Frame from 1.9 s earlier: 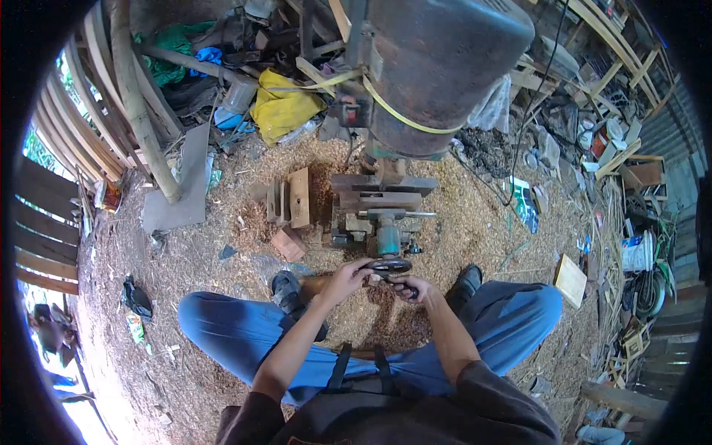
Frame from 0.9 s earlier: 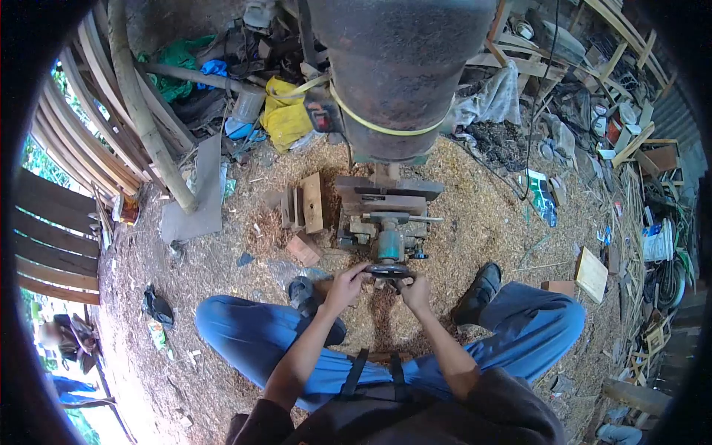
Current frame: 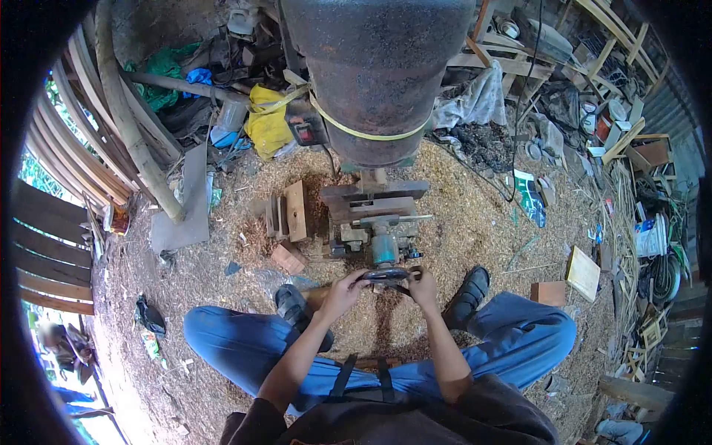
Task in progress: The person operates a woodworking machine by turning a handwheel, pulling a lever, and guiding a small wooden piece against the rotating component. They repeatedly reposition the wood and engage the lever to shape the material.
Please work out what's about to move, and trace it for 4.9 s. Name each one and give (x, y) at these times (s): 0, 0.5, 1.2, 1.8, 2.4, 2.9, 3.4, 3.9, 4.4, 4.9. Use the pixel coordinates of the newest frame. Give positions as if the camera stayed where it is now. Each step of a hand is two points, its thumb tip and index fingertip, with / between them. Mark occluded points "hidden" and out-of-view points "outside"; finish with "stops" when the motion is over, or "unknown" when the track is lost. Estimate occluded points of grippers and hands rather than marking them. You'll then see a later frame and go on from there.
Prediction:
right hand: (407, 272)/(412, 270) (413, 250)/(417, 251) (421, 246)/(424, 246) (414, 252)/(424, 249) (405, 253)/(423, 246) (408, 252)/(420, 255) (412, 253)/(420, 254) (408, 252)/(421, 257) (407, 260)/(424, 248) (407, 263)/(425, 253)

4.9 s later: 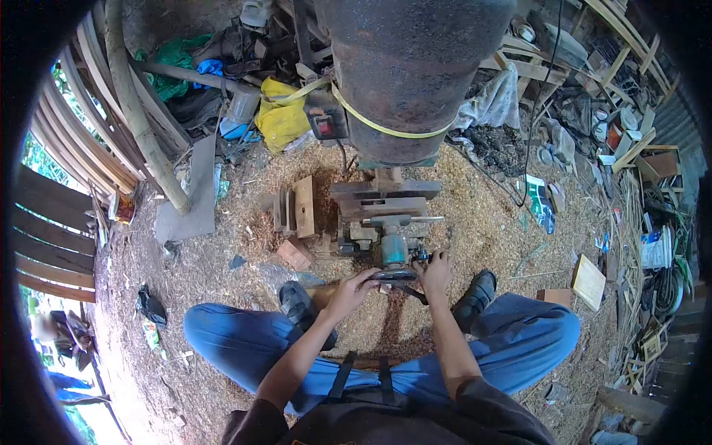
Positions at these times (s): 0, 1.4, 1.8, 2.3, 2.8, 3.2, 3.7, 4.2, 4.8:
left hand: (373, 282)/(376, 268) (370, 268)/(371, 257) (378, 271)/(378, 258) (370, 285)/(372, 274) (380, 270)/(377, 257) (380, 275)/(377, 258) stops
right hand: (415, 264)/(434, 255) (421, 268)/(427, 269) (402, 272)/(404, 265) (377, 282)/(383, 271) (395, 277)/(405, 266) (414, 280)/(418, 267) (406, 278)/(408, 264) (403, 279)/(399, 266) (413, 279)/(415, 265)

